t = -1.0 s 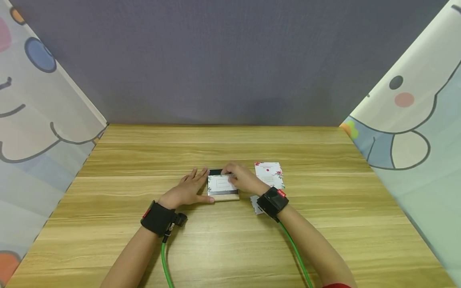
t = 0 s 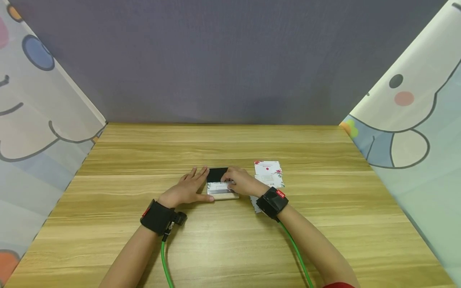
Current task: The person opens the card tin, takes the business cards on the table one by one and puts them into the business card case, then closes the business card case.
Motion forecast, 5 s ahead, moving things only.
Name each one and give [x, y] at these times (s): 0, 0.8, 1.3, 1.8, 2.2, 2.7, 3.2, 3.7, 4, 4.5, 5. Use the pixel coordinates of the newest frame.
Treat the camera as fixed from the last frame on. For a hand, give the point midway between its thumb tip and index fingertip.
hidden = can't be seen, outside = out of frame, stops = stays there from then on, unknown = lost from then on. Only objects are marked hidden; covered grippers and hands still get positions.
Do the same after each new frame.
white business card with gold trim: [261, 203] [261, 203] [261, 203] [264, 201] [265, 200] [266, 198] [266, 195] [261, 185] [253, 180] [240, 175] [224, 174]
right hand: [222, 187] [236, 183] [259, 195] [266, 206] [268, 205] [268, 203] [268, 191] [263, 180] [254, 174] [242, 169] [228, 168]

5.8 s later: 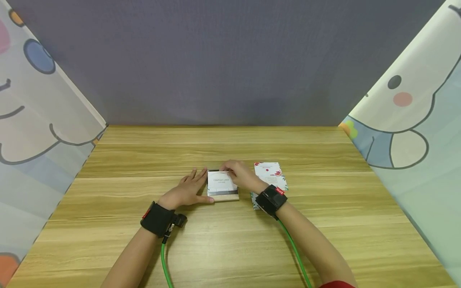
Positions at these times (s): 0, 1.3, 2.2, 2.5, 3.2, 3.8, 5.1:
right hand: [223, 174] [222, 187] [226, 183] [242, 182] [269, 187] stops

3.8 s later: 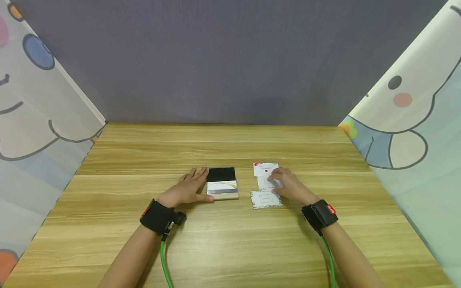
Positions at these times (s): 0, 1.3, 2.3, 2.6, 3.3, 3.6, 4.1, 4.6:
white business card with small floral print: [272, 182] [271, 184] [258, 177] [247, 175] [228, 175] [222, 176] [222, 178] [222, 181]
right hand: [272, 189] [271, 188] [260, 172] [248, 169] [227, 168] [222, 170] [220, 172] [220, 177]

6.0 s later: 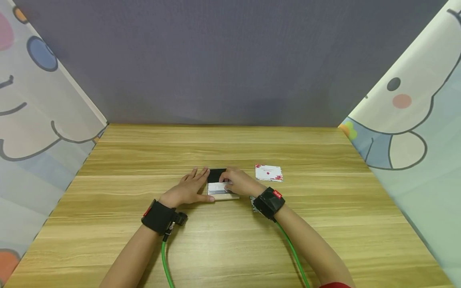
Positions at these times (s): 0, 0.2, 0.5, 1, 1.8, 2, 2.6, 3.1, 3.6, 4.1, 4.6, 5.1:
white business card with green leaf border: [264, 202] [264, 202] [264, 202] [264, 202] [265, 201] [265, 201] [266, 199] [265, 197] [264, 194] [264, 190] [256, 183] [240, 175]
right hand: [220, 188] [220, 187] [229, 182] [255, 191] [271, 204] [271, 204] [271, 204] [270, 201] [271, 193] [271, 186] [261, 179] [245, 171]

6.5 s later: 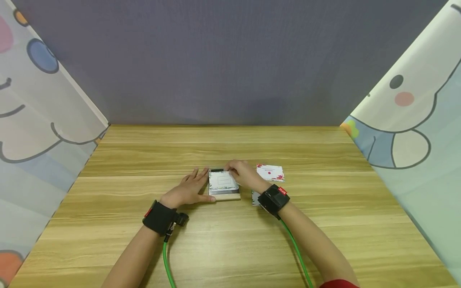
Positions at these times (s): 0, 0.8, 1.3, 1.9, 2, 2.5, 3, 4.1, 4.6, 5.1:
right hand: [226, 173] [225, 180] [225, 186] [225, 187] [225, 187] [228, 183] [249, 184] [272, 202] [272, 201] [272, 196]

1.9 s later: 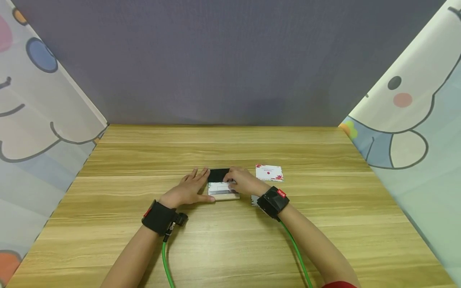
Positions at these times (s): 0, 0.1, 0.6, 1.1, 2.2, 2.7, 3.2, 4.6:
white business card with green leaf border: [265, 198] [265, 198] [265, 198] [265, 198] [266, 198] [266, 197] [267, 195] [251, 183]
right hand: [224, 187] [224, 187] [227, 183] [248, 184] [271, 202] [271, 201] [271, 196] [258, 178]

